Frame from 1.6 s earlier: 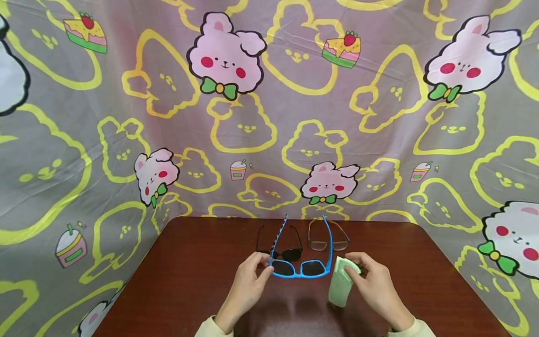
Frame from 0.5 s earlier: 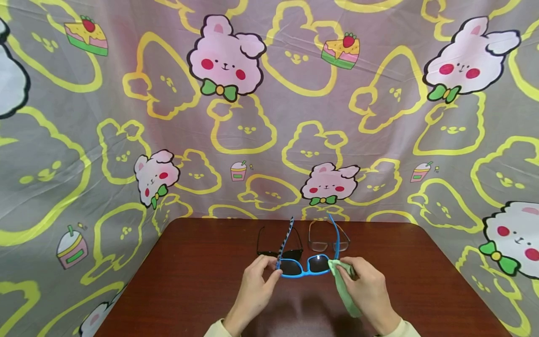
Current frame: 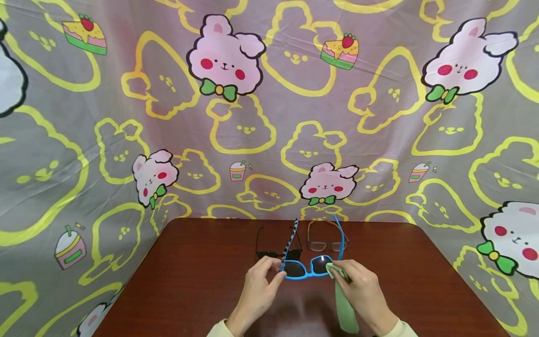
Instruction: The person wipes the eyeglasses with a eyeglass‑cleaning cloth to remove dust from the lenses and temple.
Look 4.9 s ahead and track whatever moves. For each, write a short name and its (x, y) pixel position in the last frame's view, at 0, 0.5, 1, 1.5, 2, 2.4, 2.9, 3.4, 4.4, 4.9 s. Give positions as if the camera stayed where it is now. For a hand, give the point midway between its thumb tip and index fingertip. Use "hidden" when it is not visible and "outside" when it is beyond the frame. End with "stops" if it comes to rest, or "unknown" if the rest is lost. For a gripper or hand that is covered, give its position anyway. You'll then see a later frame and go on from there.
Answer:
light green cleaning cloth: (344, 298) (336, 293) (329, 270) (340, 303) (338, 308) (340, 310) (342, 307) (342, 310) (337, 309) (336, 310)

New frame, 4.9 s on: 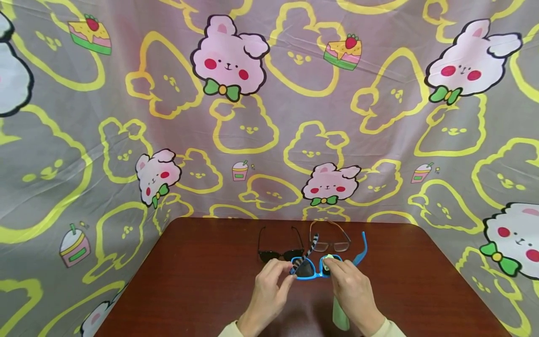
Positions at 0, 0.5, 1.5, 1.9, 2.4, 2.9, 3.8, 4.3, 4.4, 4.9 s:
light green cleaning cloth: (339, 310) (343, 318) (333, 312) (311, 272) (306, 274) (304, 275) (305, 274) stops
right hand: (328, 263) (327, 268) (318, 270) (311, 275) (308, 277) (306, 277) (308, 277) (310, 275) stops

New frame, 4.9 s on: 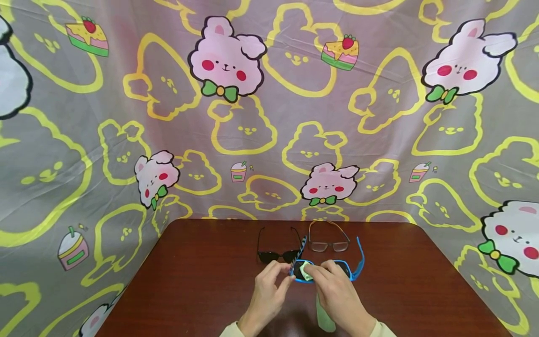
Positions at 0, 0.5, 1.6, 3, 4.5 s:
blue-framed sunglasses: (321, 271) (320, 271) (321, 274) (319, 276) (296, 282)
light green cleaning cloth: (306, 271) (303, 272) (318, 309) (317, 310) (321, 305)
left hand: (294, 274) (293, 274) (293, 273) (291, 274) (283, 265)
right hand: (309, 273) (308, 275) (300, 278) (303, 285) (311, 277)

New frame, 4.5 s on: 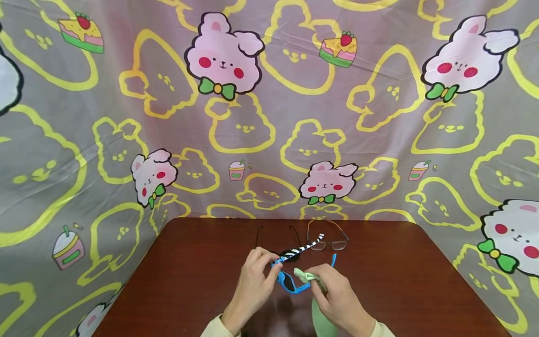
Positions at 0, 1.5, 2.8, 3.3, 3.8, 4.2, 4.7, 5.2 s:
blue-framed sunglasses: (293, 281) (287, 289) (291, 303) (290, 302) (286, 301) (285, 301) (281, 303) (279, 305)
light green cleaning cloth: (318, 304) (301, 262) (304, 282) (306, 283) (309, 283) (313, 282) (316, 283) (320, 284)
left hand: (281, 264) (291, 268) (295, 274) (294, 275) (293, 276) (289, 277) (284, 275) (282, 274)
right hand: (308, 277) (297, 271) (300, 272) (303, 272) (306, 270) (310, 268) (315, 267) (320, 267)

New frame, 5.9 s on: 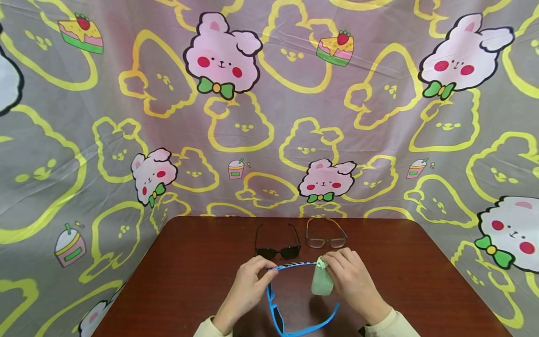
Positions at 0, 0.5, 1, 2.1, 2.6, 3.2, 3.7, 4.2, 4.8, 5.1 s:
blue-framed sunglasses: (276, 302) (271, 302) (240, 292) (199, 265) (192, 259) (187, 251) (184, 248) stops
light green cleaning cloth: (322, 278) (326, 278) (341, 270) (341, 281) (338, 284) (337, 289) (337, 292) (336, 293) (339, 286) (340, 281)
left hand: (278, 270) (271, 269) (233, 257) (177, 253) (171, 251) (163, 249) (159, 246) (159, 243) (197, 227) (233, 234)
right hand: (323, 261) (328, 259) (353, 254) (356, 268) (353, 273) (352, 276) (352, 279) (350, 280) (339, 272) (336, 267)

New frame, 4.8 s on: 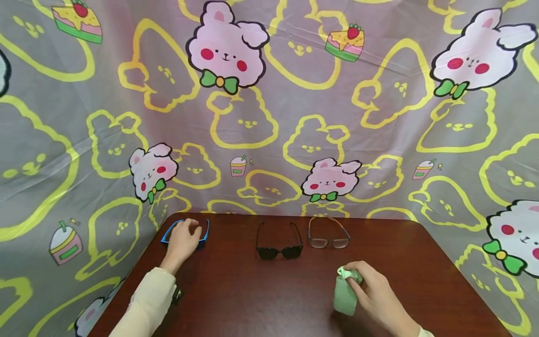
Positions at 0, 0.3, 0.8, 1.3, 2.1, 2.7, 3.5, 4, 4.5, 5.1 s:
black sunglasses: (280, 252) (280, 252) (280, 252) (280, 252) (280, 252) (280, 252) (281, 254) (283, 249) (286, 239) (289, 239)
left hand: (198, 226) (235, 235) (263, 250) (272, 250) (258, 248) (260, 250) (260, 252) (261, 247) (262, 240) (262, 240)
right hand: (345, 277) (342, 271) (341, 268) (337, 279) (338, 273) (344, 275) (349, 272) (351, 271) (351, 271) (356, 271)

